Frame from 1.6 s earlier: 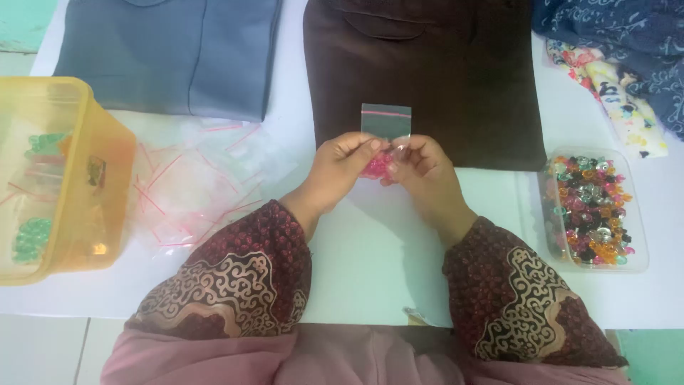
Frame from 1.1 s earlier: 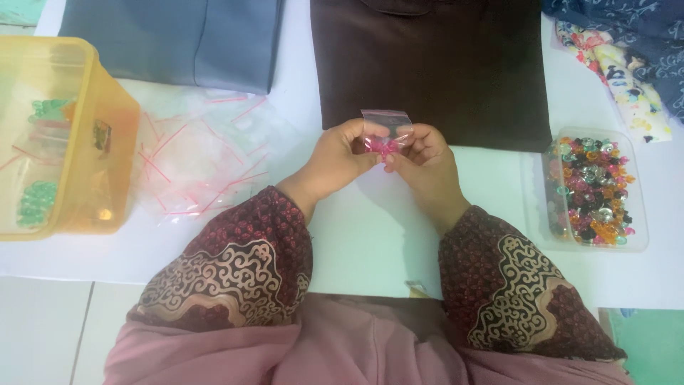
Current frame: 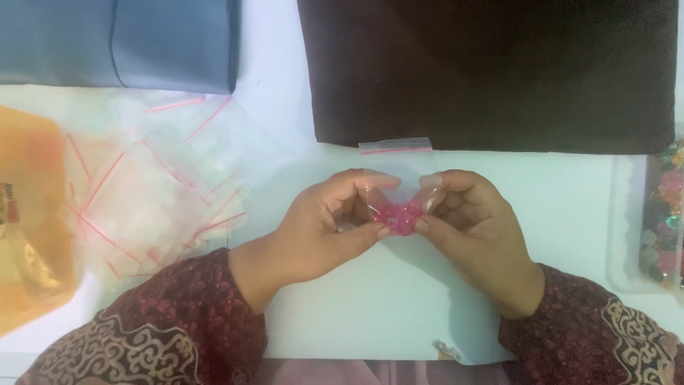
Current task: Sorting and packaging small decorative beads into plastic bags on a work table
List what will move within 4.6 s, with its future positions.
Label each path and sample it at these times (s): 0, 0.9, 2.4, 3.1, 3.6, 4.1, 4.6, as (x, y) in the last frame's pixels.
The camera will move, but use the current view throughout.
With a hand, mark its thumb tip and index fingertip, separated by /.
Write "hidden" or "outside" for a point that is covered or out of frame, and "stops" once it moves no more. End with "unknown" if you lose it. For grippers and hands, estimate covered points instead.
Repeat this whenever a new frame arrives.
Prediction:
small zip bag of pink beads: (399, 190) (397, 192) (402, 225) (396, 225) (403, 212) (399, 233) (308, 356)
left hand: (388, 232)/(397, 188) (394, 233)/(404, 204) (378, 238)/(392, 218) (378, 222)/(395, 219) (381, 238)/(393, 223) (376, 258)/(389, 250) outside
right hand: (413, 223)/(423, 186) (391, 229)/(398, 196) (413, 233)/(412, 225) (431, 215)/(426, 209) (443, 211)/(439, 209) (400, 241)/(409, 223) (309, 373)/(303, 362)

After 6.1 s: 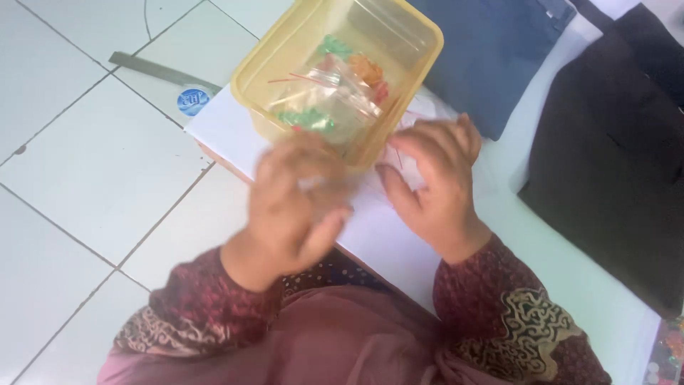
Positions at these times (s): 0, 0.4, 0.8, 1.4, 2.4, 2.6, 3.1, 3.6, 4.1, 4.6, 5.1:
left hand: (343, 211)/(346, 189) (432, 320)/(442, 301) (564, 313)/(593, 309) (565, 306)/(571, 308) (546, 297)/(551, 300) (549, 298)/(551, 300) (539, 295)/(545, 298) (530, 297)/(547, 302) (534, 301)/(545, 301) outside outside
right hand: (384, 159)/(392, 146) (443, 286)/(443, 286) (544, 289)/(538, 285) (575, 293)/(583, 302) (540, 290)/(554, 298) (540, 289)/(555, 300) (536, 289)/(549, 297) (552, 287)/(560, 304) (553, 297)/(558, 305) outside outside

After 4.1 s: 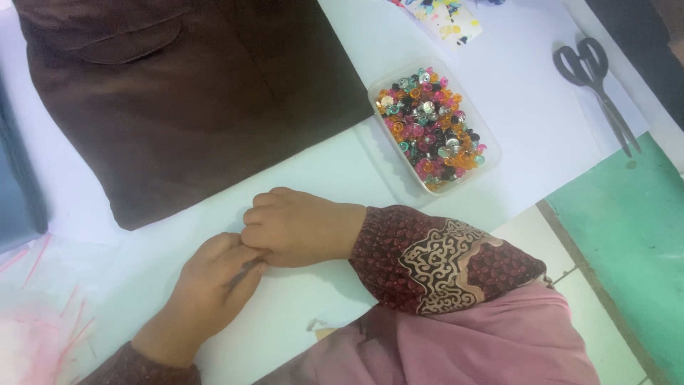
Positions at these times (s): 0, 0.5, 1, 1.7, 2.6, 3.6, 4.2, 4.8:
left hand: (256, 266)/(263, 253) (374, 229)/(386, 206) (405, 218)/(417, 178) (398, 221)/(418, 180) (400, 224)/(420, 183) (385, 247)/(404, 211) (191, 273)/(176, 268) (206, 297)/(182, 253)
right hand: (251, 254)/(270, 245) (422, 167)/(414, 169) (442, 141)/(423, 141) (439, 139)/(439, 147) (425, 160)/(418, 149) (396, 177)/(382, 177) (167, 249)/(136, 250) (178, 234)/(136, 228)

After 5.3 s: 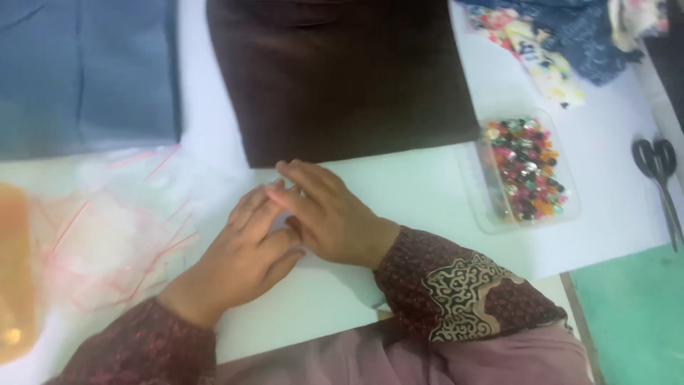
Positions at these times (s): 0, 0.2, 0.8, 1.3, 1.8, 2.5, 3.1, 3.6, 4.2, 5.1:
left hand: (302, 248)/(300, 234) (333, 275)/(331, 272) (518, 284)/(547, 266) (524, 244)/(541, 202) (512, 223)/(508, 189) (515, 222)/(520, 192) (520, 232)/(521, 210) (515, 229)/(517, 210) (515, 228)/(518, 201) (517, 221)/(516, 200)
right hand: (281, 219)/(270, 190) (329, 234)/(318, 228) (571, 205)/(572, 181) (540, 136)/(521, 127) (533, 132)/(514, 123) (519, 146)/(495, 132) (560, 210)/(527, 219) (550, 165)/(525, 163) (533, 174)/(521, 159) (589, 186)/(568, 180)

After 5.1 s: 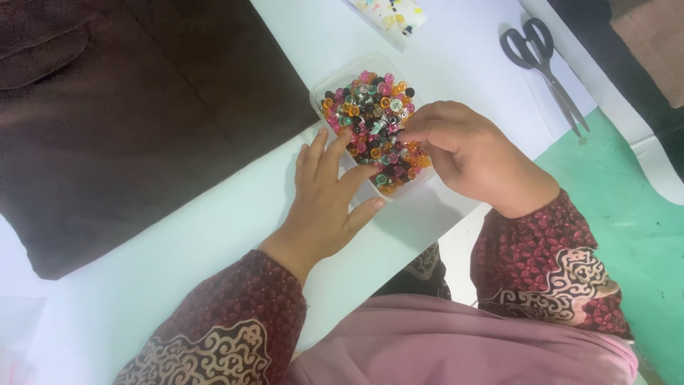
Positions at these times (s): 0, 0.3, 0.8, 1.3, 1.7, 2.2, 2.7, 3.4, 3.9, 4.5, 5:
left hand: (379, 199)/(376, 172) (381, 202)/(376, 176) (380, 203)/(374, 178) (366, 188)/(364, 158) (341, 169)/(335, 143) (360, 184)/(348, 146) (360, 187)/(349, 149) (366, 186)/(358, 149) (365, 185)/(354, 146) (369, 184)/(364, 161) (367, 187)/(362, 163)
right hand: (427, 136)/(400, 140) (418, 175)/(394, 190) (396, 110)/(368, 101) (387, 145)/(376, 126) (354, 143)/(345, 125) (382, 106)/(356, 94) (412, 98)/(377, 92) (432, 158)/(402, 174) (407, 175)/(393, 197) (418, 139)/(398, 143) (394, 146)/(389, 147)

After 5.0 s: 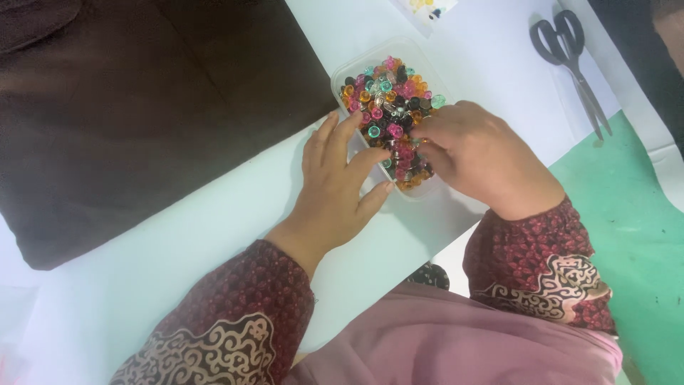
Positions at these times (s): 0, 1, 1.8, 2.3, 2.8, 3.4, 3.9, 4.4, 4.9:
teal bead: hidden hidden hidden hidden hidden hidden (382, 84) (387, 92) (248, 253)
left hand: (388, 184)/(384, 158) (385, 184)/(378, 139) (283, 241)/(289, 228) (241, 290)/(241, 259) (245, 286)/(246, 261) (338, 212)/(337, 186) (392, 173)/(372, 141) (340, 231)/(330, 198) (190, 267)/(207, 260)
right hand: (421, 141)/(415, 142) (400, 166)/(379, 161) (301, 249)/(301, 243) (255, 284)/(270, 276) (375, 149)/(361, 131) (421, 94)/(403, 92) (389, 89)/(378, 81) (387, 95)/(382, 87) (248, 260)/(247, 259)

